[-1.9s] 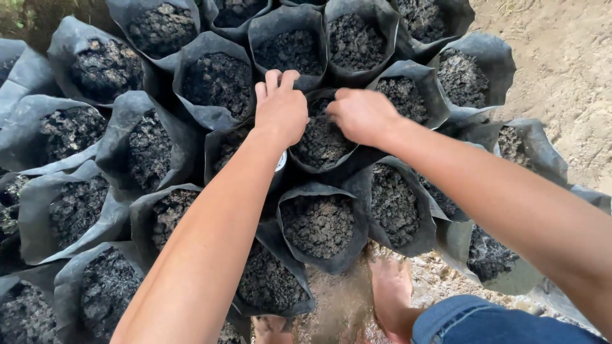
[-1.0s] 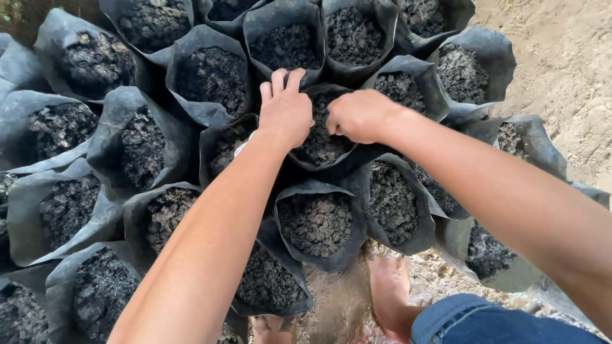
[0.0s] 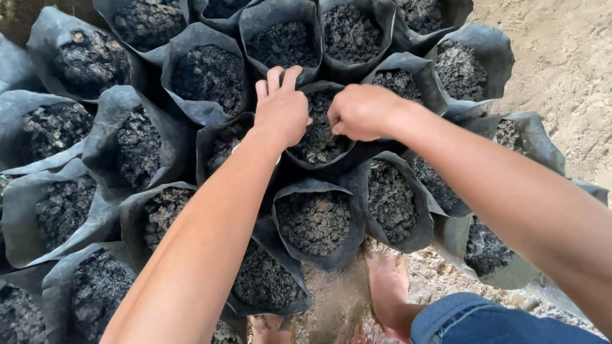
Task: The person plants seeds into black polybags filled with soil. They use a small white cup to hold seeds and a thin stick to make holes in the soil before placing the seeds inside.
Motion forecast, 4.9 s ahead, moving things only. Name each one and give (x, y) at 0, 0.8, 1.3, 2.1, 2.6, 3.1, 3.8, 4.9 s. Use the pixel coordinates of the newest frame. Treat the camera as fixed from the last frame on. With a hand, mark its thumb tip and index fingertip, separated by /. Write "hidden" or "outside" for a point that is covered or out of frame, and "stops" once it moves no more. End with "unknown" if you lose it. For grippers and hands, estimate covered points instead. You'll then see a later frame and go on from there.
left hand: (309, 123)/(296, 116) (316, 125)/(304, 119) (312, 112)/(301, 109) (306, 117)/(294, 109) (312, 118)/(301, 110) (322, 123)/(311, 114) (328, 128)/(325, 111) (344, 130)/(333, 122)
right hand: (334, 131)/(337, 131) (339, 123)/(338, 124) (330, 136)/(332, 136) (330, 127)/(329, 130) (329, 134)/(331, 135) (347, 112)/(342, 117) (362, 107)/(363, 118) (348, 112)/(344, 113)

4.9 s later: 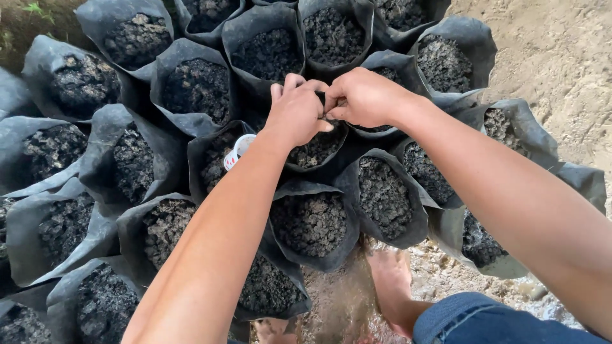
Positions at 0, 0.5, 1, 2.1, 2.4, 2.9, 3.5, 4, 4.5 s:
left hand: (332, 131)/(320, 124) (327, 128)/(320, 120) (335, 120)/(328, 118) (327, 129)/(318, 121) (319, 124)/(312, 124) (323, 126)/(316, 123) (318, 132)/(308, 129) (327, 129)/(313, 127) (318, 129)/(312, 127)
right hand: (332, 112)/(329, 114) (335, 116)/(332, 115) (335, 102)/(336, 104) (345, 101)/(343, 102) (349, 101)/(347, 100) (343, 109)/(342, 108) (343, 102)/(343, 104) (333, 106)/(335, 107) (335, 109)/(338, 115)

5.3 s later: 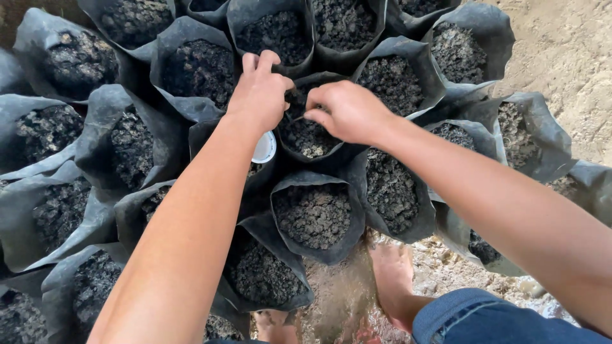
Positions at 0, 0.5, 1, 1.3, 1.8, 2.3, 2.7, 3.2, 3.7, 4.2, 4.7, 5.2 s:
thin wooden stick: (300, 118) (314, 111) (321, 119) (315, 136) (326, 108) (335, 111) (334, 126) (331, 108) (331, 105) (336, 106) (344, 102) (337, 103)
small pale soil clod: hidden hidden hidden hidden hidden hidden hidden hidden hidden (328, 118) (323, 104) (324, 111)
left hand: (284, 105)/(289, 88) (280, 108)/(288, 93) (283, 109)/(291, 87) (292, 111)/(295, 98) (289, 111)/(295, 95) (294, 112)/(295, 92) (297, 112)/(300, 94) (313, 132)/(309, 111) (312, 122)/(304, 114) (325, 112)/(314, 110) (322, 86)/(320, 112) (329, 90)/(322, 106)
right hand: (307, 116)/(311, 114) (320, 107)/(331, 110) (330, 114)/(336, 121) (317, 131)/(326, 134) (330, 100)/(341, 105) (344, 102)/(350, 103) (339, 121)/(347, 120) (339, 103)/(345, 107) (343, 96)/(349, 101) (345, 100)/(343, 106) (328, 112)/(330, 108) (329, 109)/(335, 106)

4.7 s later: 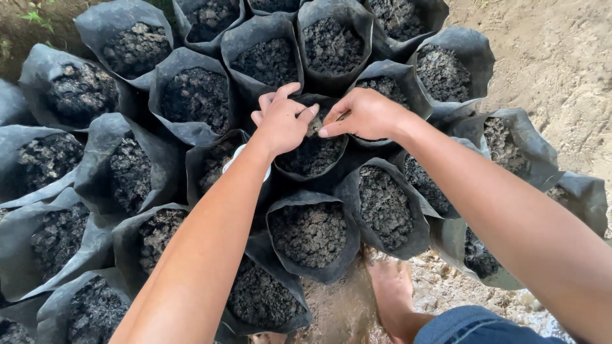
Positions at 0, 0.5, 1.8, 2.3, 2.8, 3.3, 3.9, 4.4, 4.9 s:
thin wooden stick: (335, 122) (329, 123) (327, 131) (329, 132) (333, 129) (332, 131) (329, 129) (318, 125) (335, 114)
small pale soil clod: (315, 125) (317, 132) (319, 123) (312, 142) (319, 139) (326, 135) hidden hidden hidden
left hand: (314, 108)/(313, 133) (320, 112)/(314, 127) (314, 125)/(308, 123) (310, 145)/(302, 142) (314, 137)/(306, 132) (332, 135)/(309, 132) (301, 106)/(292, 108) (310, 119)/(298, 117) (303, 139)/(304, 128)
right hand: (320, 132)/(322, 128) (321, 129)/(327, 126) (329, 131)/(326, 133) (335, 127)/(334, 130) (338, 127)/(335, 131) (336, 125)/(337, 132) (333, 125)/(329, 127) (319, 123)/(312, 128) (340, 98)/(334, 109)

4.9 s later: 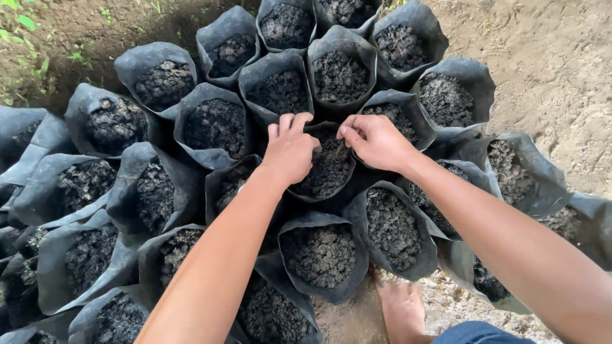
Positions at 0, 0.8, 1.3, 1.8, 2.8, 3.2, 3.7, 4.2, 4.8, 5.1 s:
thin wooden stick: (341, 143) (329, 148) (329, 153) (336, 143) (356, 121) (349, 138) (350, 139) (349, 140) (347, 139) (344, 139)
small pale soil clod: hidden hidden hidden hidden hidden hidden hidden hidden (333, 81) (339, 104)
left hand: (313, 165)/(313, 155) (294, 172)/(294, 143) (301, 152)/(300, 140) (323, 160)/(316, 146) (328, 102)/(325, 93) (332, 93)/(318, 96) (333, 98)/(324, 104) (338, 97)/(326, 97) (334, 77)/(325, 78) (340, 98)/(333, 102)
right hand: (346, 129)/(341, 139) (333, 134)/(330, 147) (327, 142)/(326, 154) (341, 133)/(343, 150) (368, 94)/(360, 120) (353, 114)/(350, 137) (353, 119)/(351, 141) (351, 122)/(347, 141) (349, 123)/(344, 142) (350, 117)/(346, 138)

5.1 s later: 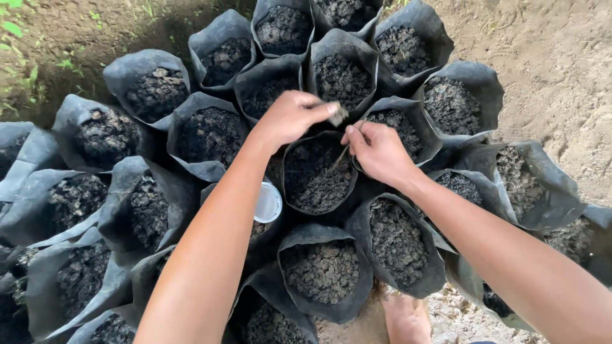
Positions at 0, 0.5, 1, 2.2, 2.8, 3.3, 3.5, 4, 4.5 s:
small white plastic cup: (266, 203) (266, 203) (266, 203) (266, 203) (266, 203) (266, 203) (266, 198) (288, 165) (298, 163)
thin wooden stick: (344, 151) (335, 142) (339, 134) (325, 159) (316, 156) hidden hidden hidden hidden
small pale soil clod: (338, 115) (306, 136) (308, 120) hidden hidden hidden hidden hidden hidden
left hand: (340, 108)/(332, 111) (305, 130)/(301, 130) (311, 124)/(309, 122) (296, 172)/(287, 164) (289, 177)/(280, 171) (256, 195)/(259, 185) (249, 187)/(253, 187) (275, 164)/(281, 162) (286, 165)/(292, 161)
right hand: (350, 128)/(347, 149) (346, 116)/(342, 138) (354, 109)/(344, 124) (322, 138)/(326, 158) (314, 147)/(321, 165) (293, 147)/(304, 169) (298, 141)/(308, 164) (320, 131)/(318, 142) (326, 146)/(319, 132)

